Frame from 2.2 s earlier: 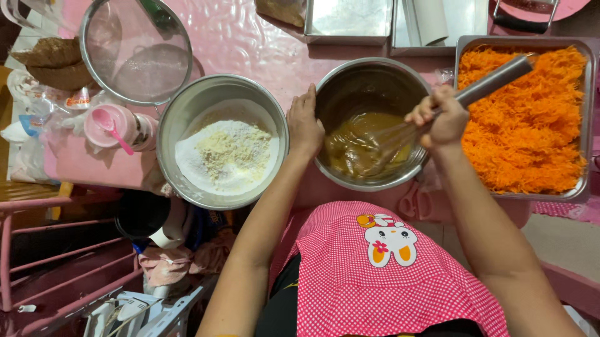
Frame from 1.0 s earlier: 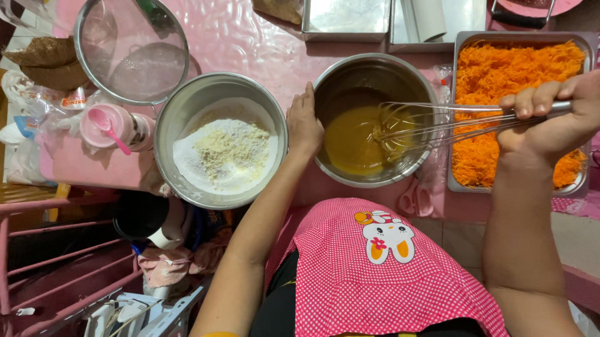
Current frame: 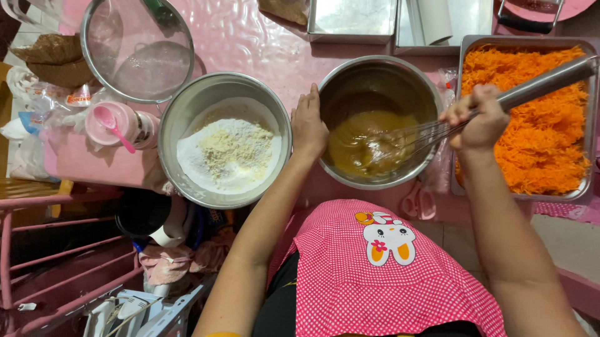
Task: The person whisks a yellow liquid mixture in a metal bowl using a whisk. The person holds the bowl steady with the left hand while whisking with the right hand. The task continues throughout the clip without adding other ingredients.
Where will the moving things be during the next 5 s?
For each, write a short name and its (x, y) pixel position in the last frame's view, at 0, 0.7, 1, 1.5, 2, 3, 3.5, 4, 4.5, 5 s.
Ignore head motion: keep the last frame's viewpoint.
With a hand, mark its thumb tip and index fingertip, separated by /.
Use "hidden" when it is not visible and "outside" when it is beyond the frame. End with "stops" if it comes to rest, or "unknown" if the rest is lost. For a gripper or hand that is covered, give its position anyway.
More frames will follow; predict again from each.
metal balloon whisk: (473, 110) (437, 111) (477, 105) (436, 127) (491, 123) (458, 113) (436, 117) (498, 118) (491, 107) (430, 112)
right hand: (476, 87)/(477, 104) (440, 88)/(439, 103) (502, 73)/(500, 87) (441, 102)/(435, 121) (576, 84)/(563, 105) (459, 90)/(458, 105) (451, 94)/(435, 109) (570, 79)/(548, 102) (557, 74)/(527, 93) (433, 86)/(427, 106)

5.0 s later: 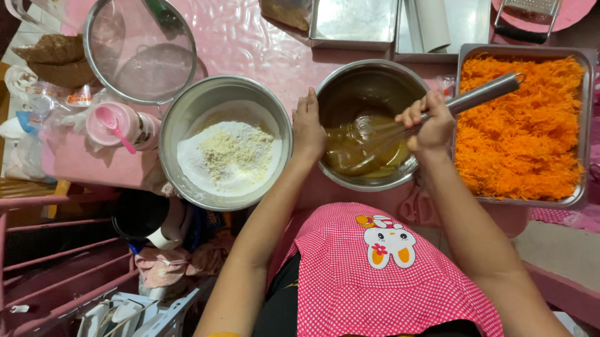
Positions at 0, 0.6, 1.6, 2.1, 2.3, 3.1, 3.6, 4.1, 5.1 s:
metal balloon whisk: (429, 117) (438, 112) (488, 122) (432, 111) (445, 119) (457, 125) (498, 118) (433, 115) (458, 123)
right hand: (433, 91)/(427, 111) (459, 87)/(442, 100) (570, 92)/(555, 107) (444, 88)/(430, 107) (446, 95)/(444, 110) (460, 101)/(458, 113) (566, 81)/(538, 102) (439, 90)/(425, 108) (456, 99)/(453, 115)

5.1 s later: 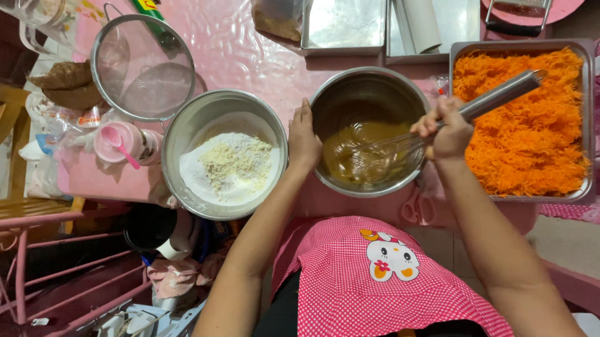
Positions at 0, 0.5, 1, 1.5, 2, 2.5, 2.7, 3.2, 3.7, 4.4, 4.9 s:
metal balloon whisk: (446, 123) (437, 130) (503, 134) (461, 113) (474, 114) (435, 128) (478, 126) (443, 107) (481, 113) (477, 126) (429, 127)
left hand: (309, 135)/(304, 99) (310, 137)/(303, 101) (309, 136)/(304, 102) (311, 136)/(305, 102) (311, 136)/(305, 101) (312, 136)/(306, 100) (315, 135)/(308, 100) (308, 139)/(304, 108) (309, 143)/(307, 109) stops
right hand: (442, 99)/(441, 115) (435, 106)/(425, 126) (570, 100)/(542, 120) (490, 89)/(466, 104) (475, 89)/(471, 103) (426, 108)/(424, 123) (475, 102)/(471, 115) (450, 80)/(437, 96) (487, 83)/(487, 102) (477, 102)/(477, 113) (421, 105)/(419, 123)

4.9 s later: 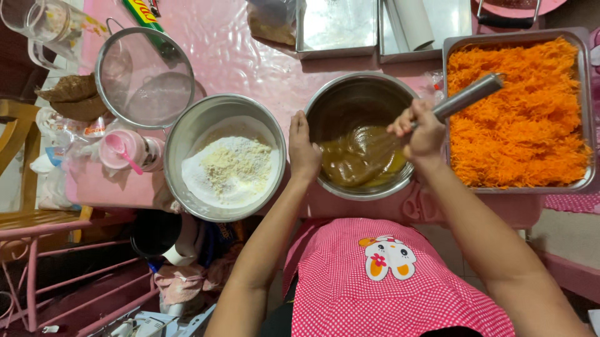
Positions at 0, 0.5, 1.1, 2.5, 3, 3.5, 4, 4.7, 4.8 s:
metal balloon whisk: (424, 122) (447, 102) (470, 107) (416, 110) (465, 116) (426, 128) (429, 99) (474, 116) (474, 116)
right hand: (415, 100)/(413, 118) (466, 76)/(446, 92) (481, 75)/(473, 91) (410, 85)/(404, 104) (467, 89)/(465, 103) (421, 107)/(419, 121) (442, 73)/(429, 87) (527, 76)/(511, 97) (539, 76)/(522, 96)

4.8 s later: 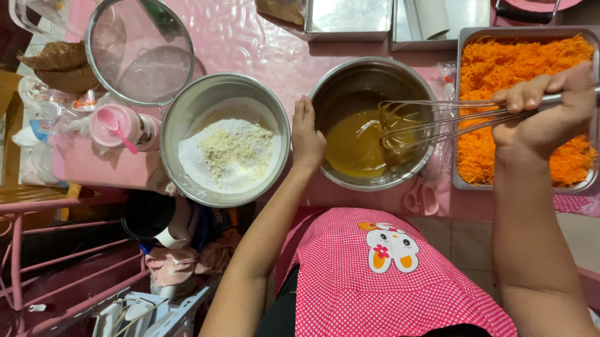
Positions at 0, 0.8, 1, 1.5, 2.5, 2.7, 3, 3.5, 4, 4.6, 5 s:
metal balloon whisk: (497, 110) (431, 113) (465, 112) (433, 98) (430, 108) (476, 110) (489, 109) (435, 92) (482, 89) (444, 108) (441, 98)
right hand: (574, 71)/(550, 92) (431, 90)/(424, 108) (469, 88)/(467, 103) (439, 72)/(425, 91) (417, 93)/(421, 106) (482, 76)/(478, 99) (574, 69)/(559, 92) (454, 68)/(437, 87) (489, 56)/(487, 77) (437, 88)/(436, 103) (450, 72)/(437, 87)

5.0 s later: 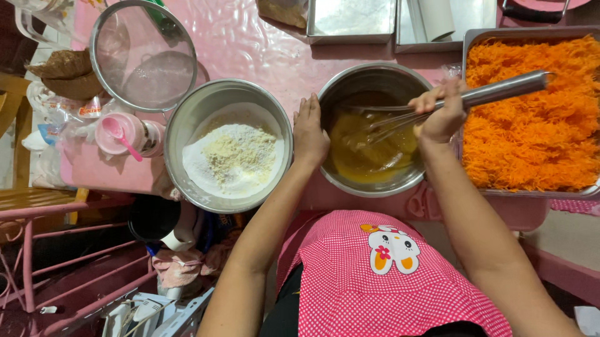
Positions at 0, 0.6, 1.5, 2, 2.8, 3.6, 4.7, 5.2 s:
metal balloon whisk: (446, 104) (492, 113) (434, 106) (478, 78) (481, 74) (483, 85) (495, 109) (493, 99)
right hand: (456, 78)/(442, 92) (598, 69)/(563, 86) (435, 81)/(425, 101) (498, 43)/(487, 63) (499, 29)/(494, 49) (476, 49)/(478, 65) (590, 54)/(570, 79) (541, 61)/(522, 81)

